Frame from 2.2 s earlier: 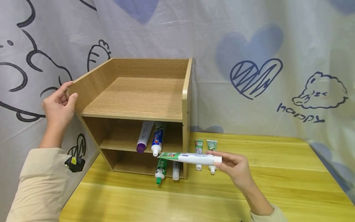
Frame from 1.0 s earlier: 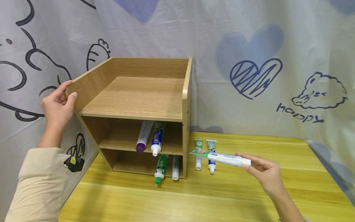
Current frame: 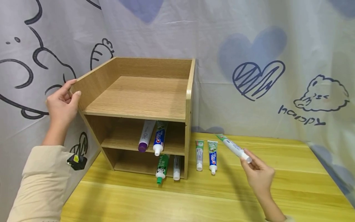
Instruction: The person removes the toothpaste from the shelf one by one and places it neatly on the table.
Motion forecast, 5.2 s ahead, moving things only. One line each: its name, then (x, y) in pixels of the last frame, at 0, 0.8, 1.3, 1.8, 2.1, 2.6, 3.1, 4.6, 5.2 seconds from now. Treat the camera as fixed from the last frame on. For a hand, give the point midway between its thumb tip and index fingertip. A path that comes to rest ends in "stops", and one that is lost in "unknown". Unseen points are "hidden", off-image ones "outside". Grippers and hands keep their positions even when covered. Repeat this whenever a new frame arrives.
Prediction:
white and green toothpaste tube: (234, 148) (233, 151) (231, 155) (229, 156) stops
right hand: (240, 153) (231, 153) (229, 155) (226, 156) (226, 158) (224, 163) (224, 159) (177, 163) (163, 152)

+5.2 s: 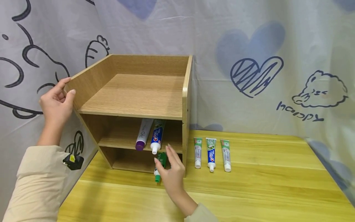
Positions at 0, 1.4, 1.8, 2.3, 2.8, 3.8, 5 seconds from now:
blue and green Crest toothpaste tube: (158, 134) (158, 134) (159, 136) (163, 139) (168, 143) (175, 148) (191, 155)
right hand: (160, 151) (158, 144) (162, 146) (169, 149) (177, 152) (190, 155) (216, 148)

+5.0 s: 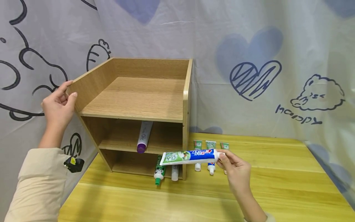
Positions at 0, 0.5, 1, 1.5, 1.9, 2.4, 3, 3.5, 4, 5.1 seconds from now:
blue and green Crest toothpaste tube: (191, 157) (205, 160) (221, 159) (239, 156) (251, 153) (255, 153) (258, 153) (254, 154) (249, 154) (241, 157)
right hand: (216, 150) (232, 152) (247, 152) (263, 151) (274, 149) (277, 150) (276, 151) (269, 150) (260, 156) (242, 170)

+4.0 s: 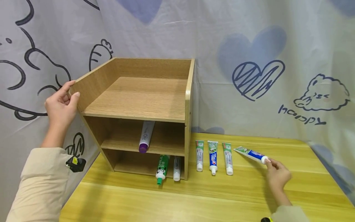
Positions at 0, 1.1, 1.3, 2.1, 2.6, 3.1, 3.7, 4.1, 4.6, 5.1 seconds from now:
blue and green Crest toothpaste tube: (251, 155) (243, 158) stops
right hand: (262, 157) (244, 170) (242, 170) (235, 161) (220, 164) (206, 164) (187, 163) (178, 161) (169, 157) (156, 150)

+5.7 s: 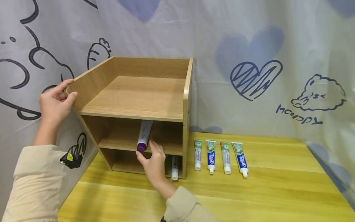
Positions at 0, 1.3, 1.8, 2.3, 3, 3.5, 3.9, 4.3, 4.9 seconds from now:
white toothpaste tube with purple cap: (144, 135) (144, 136) (144, 137) (148, 140) (153, 144) (156, 147) (161, 149) (167, 150) (172, 153)
right hand: (143, 144) (141, 143) (146, 144) (152, 146) (160, 150) (166, 152) (174, 152) (184, 152) (194, 153)

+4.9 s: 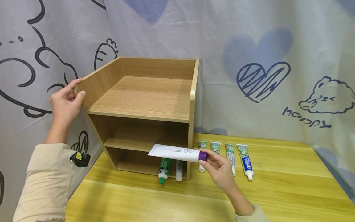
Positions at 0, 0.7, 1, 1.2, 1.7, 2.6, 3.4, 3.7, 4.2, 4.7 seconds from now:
white toothpaste tube with purple cap: (177, 154) (196, 158) (206, 161) (212, 164) (231, 162) (262, 163) (278, 164) (279, 162) (278, 159) (272, 159)
right hand: (199, 154) (218, 157) (227, 161) (234, 163) (253, 165) (279, 171) (292, 174) (289, 172) (285, 164) (275, 160)

